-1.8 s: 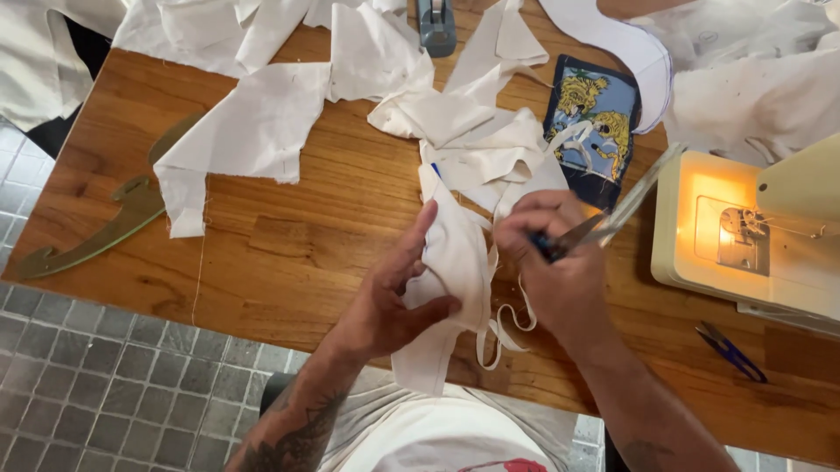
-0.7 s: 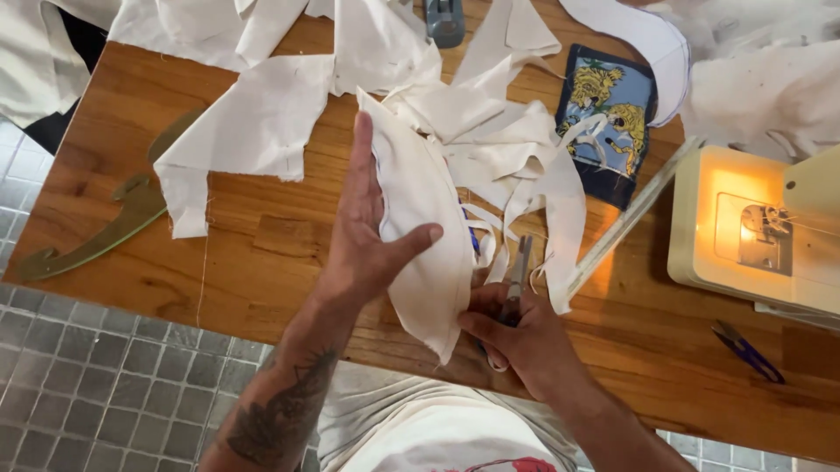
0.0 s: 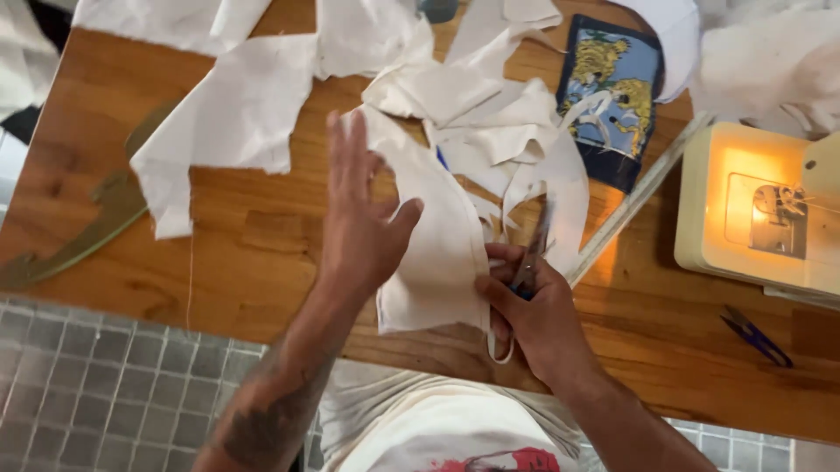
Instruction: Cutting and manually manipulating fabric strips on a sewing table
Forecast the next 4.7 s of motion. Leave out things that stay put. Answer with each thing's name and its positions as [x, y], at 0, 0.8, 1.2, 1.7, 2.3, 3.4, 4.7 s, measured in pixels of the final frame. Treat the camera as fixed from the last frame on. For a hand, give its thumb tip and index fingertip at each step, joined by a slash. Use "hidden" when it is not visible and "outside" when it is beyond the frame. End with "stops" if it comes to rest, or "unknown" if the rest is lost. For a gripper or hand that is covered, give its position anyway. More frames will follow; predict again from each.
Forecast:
curved white sewn fabric piece: [430, 233] [445, 221] [447, 228] [448, 230] [437, 226] [443, 233] [440, 224]
blue-handled scissors: [532, 262] [556, 280] [565, 313] [567, 324] [541, 343] [493, 326] [569, 305]
left hand: [418, 204]/[355, 115] [469, 311]/[468, 305] [464, 330]/[465, 326] [490, 340]/[488, 311] [487, 299]/[487, 288] [491, 312]/[495, 292] [495, 300]/[497, 289]
right hand: [478, 278]/[481, 252] [513, 280]/[508, 259] [513, 330]/[514, 294] [511, 341]/[516, 305] [531, 382]/[527, 320] [473, 369]/[489, 321] [550, 353]/[587, 299]

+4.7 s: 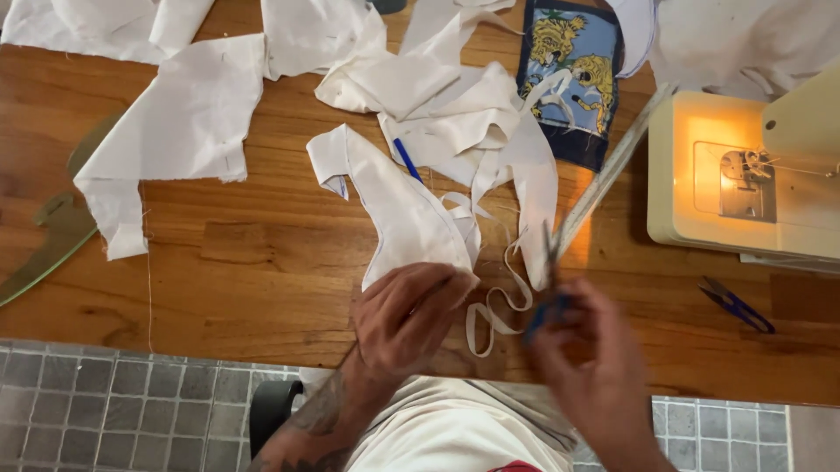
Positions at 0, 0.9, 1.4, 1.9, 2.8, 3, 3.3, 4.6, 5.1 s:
curved white sewn fabric piece: [404, 216] [418, 219] [417, 223] [415, 224] [427, 249] [428, 248] [426, 243] [439, 254] [438, 256]
blue-handled scissors: [550, 291] [626, 298] stops
left hand: [468, 291]/[469, 279] [477, 315]/[487, 304] [497, 348]/[490, 311] [492, 322]/[495, 308] [445, 350]/[450, 330] [461, 336]/[453, 313] [470, 329]/[460, 319] [449, 296]/[428, 299] [398, 280]/[414, 276]
right hand: [535, 342]/[569, 283] [498, 282]/[517, 295] [625, 39]/[618, 51] [610, 44]/[596, 45] [471, 358]/[462, 348] [473, 339]/[470, 327] [475, 328]/[473, 324] [513, 292]/[514, 296] [485, 330]/[477, 319]

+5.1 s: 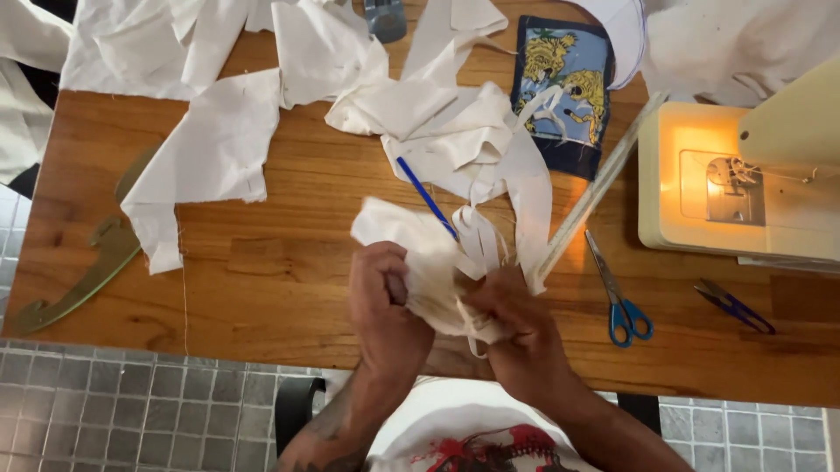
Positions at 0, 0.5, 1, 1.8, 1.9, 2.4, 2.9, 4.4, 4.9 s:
curved white sewn fabric piece: [430, 262] [452, 280] [448, 275] [464, 304] [463, 295] [488, 289] [483, 305] [491, 313] [483, 320]
left hand: [395, 285]/[408, 281] [451, 315]/[453, 288] [437, 288]/[428, 256] [458, 289]/[429, 313] [447, 288]/[435, 300] [460, 319]/[463, 278] [451, 311]/[456, 283] [470, 331]/[458, 318] [454, 332]/[461, 290]
right hand: [478, 329]/[467, 318] [478, 310]/[505, 322] [479, 304]/[470, 287] [468, 308]/[516, 322] [450, 342]/[481, 280] [489, 287]/[500, 261] [476, 352]/[495, 333] [496, 310]/[503, 312] [491, 342]/[480, 321]

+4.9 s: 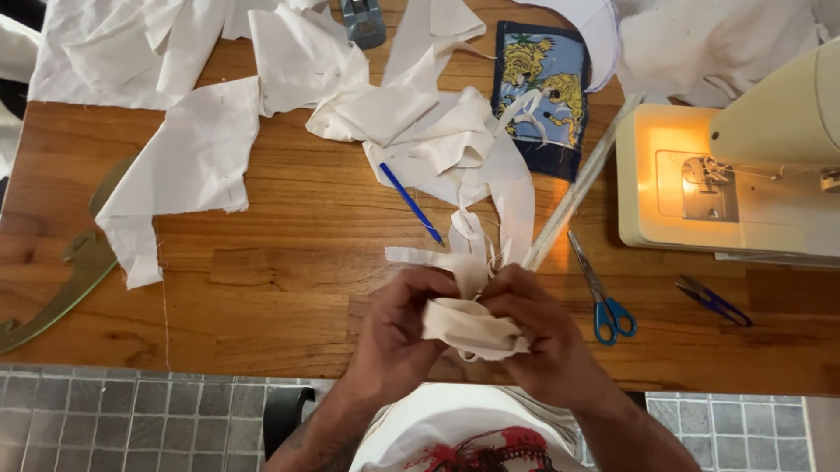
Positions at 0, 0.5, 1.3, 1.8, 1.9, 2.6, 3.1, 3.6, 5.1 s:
curved white sewn fabric piece: [472, 323] [486, 342] [481, 323] [480, 334] [483, 339] [440, 288] [432, 287] [434, 298] [411, 292]
left hand: [445, 336]/[451, 294] [484, 351]/[453, 331] [458, 342]/[455, 308] [457, 348]/[450, 321] [466, 364]/[467, 336] [452, 301]/[447, 314] [441, 301]/[448, 315] [443, 304]/[443, 317] [445, 320]/[444, 287]
right hand: [481, 344]/[470, 324] [486, 382]/[484, 352] [491, 318]/[497, 322] [489, 314]/[499, 316] [483, 311]/[495, 316] [507, 294]/[491, 272] [484, 317]/[483, 309] [477, 319]/[478, 322] [479, 325]/[487, 320]

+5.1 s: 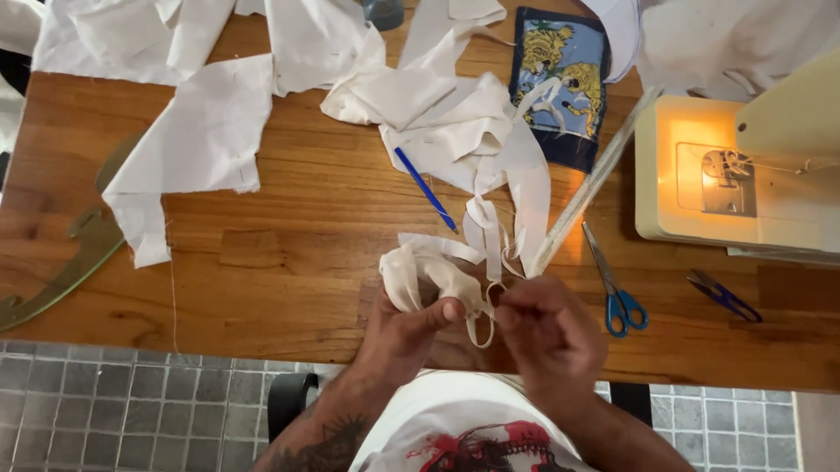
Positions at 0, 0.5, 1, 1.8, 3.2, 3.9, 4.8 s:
curved white sewn fabric piece: [427, 278] [445, 283] [492, 244] [495, 246] [495, 240] [500, 194] [516, 96]
left hand: [462, 305]/[459, 273] [449, 298]/[461, 276] [399, 253]/[408, 267] [472, 283]/[472, 292] [494, 275]/[488, 275] [516, 149]/[517, 145] [547, 50]/[535, 42]
right hand: [498, 311]/[506, 306] [515, 302]/[516, 301] [558, 276]/[561, 278] [540, 295]/[542, 298] [508, 284]/[518, 281] [533, 146]/[530, 150] [548, 64]/[550, 63]

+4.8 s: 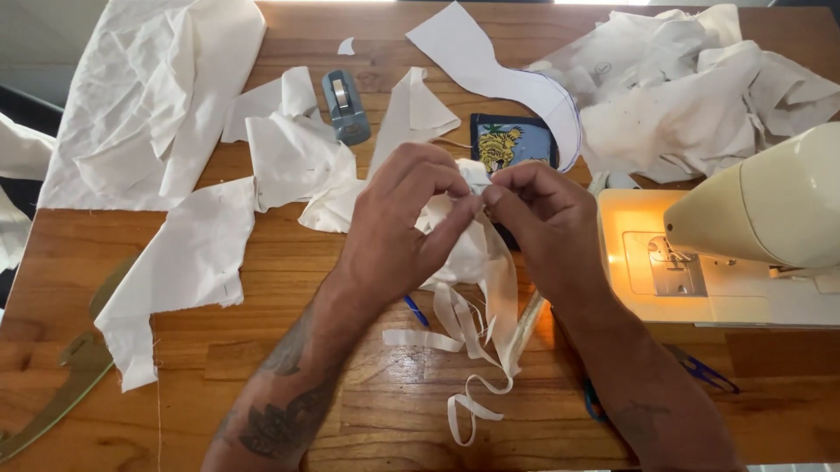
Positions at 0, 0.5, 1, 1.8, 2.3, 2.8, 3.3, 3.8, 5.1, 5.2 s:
left hand: [478, 194]/[467, 189] [458, 183]/[451, 191] [453, 186]/[448, 189] [459, 205]/[462, 187] [472, 207]/[470, 208] [450, 174]/[449, 181] [470, 186]/[473, 188] [500, 245]/[470, 147] [471, 191]/[454, 184] [486, 204]/[458, 180]
right hand: [489, 188]/[492, 186] [500, 194]/[490, 194] [474, 203]/[483, 195] [537, 173]/[536, 174] [493, 198]/[492, 204] [501, 180]/[501, 187] [479, 191]/[488, 191] [496, 198]/[498, 197] [500, 179]/[496, 176] [497, 181]/[496, 183]

